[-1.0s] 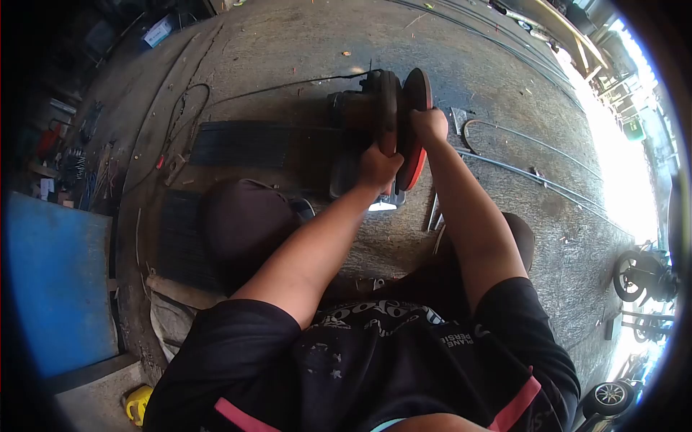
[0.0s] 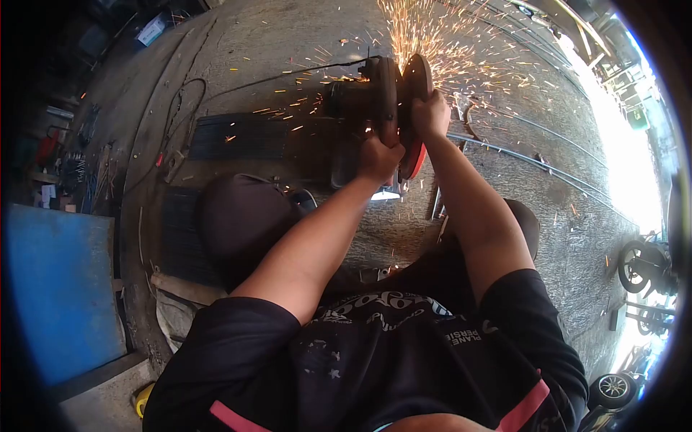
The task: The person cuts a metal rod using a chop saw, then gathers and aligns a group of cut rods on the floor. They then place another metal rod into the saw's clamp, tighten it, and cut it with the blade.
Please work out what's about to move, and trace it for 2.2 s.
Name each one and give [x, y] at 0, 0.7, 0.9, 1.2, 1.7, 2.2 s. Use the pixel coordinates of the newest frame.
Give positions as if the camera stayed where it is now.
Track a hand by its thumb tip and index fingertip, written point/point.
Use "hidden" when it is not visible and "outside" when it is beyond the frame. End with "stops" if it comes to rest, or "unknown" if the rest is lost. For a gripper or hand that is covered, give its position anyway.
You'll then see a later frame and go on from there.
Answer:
left hand: [399, 147]/[394, 138] [400, 148]/[393, 140] [399, 147]/[392, 141] [401, 155]/[392, 145] [396, 165]/[388, 151] [396, 165]/[387, 151]
right hand: [420, 100]/[428, 99] [419, 101]/[429, 99] [417, 101]/[428, 100] [416, 105]/[428, 104] [414, 116]/[428, 112] [418, 112]/[430, 109]

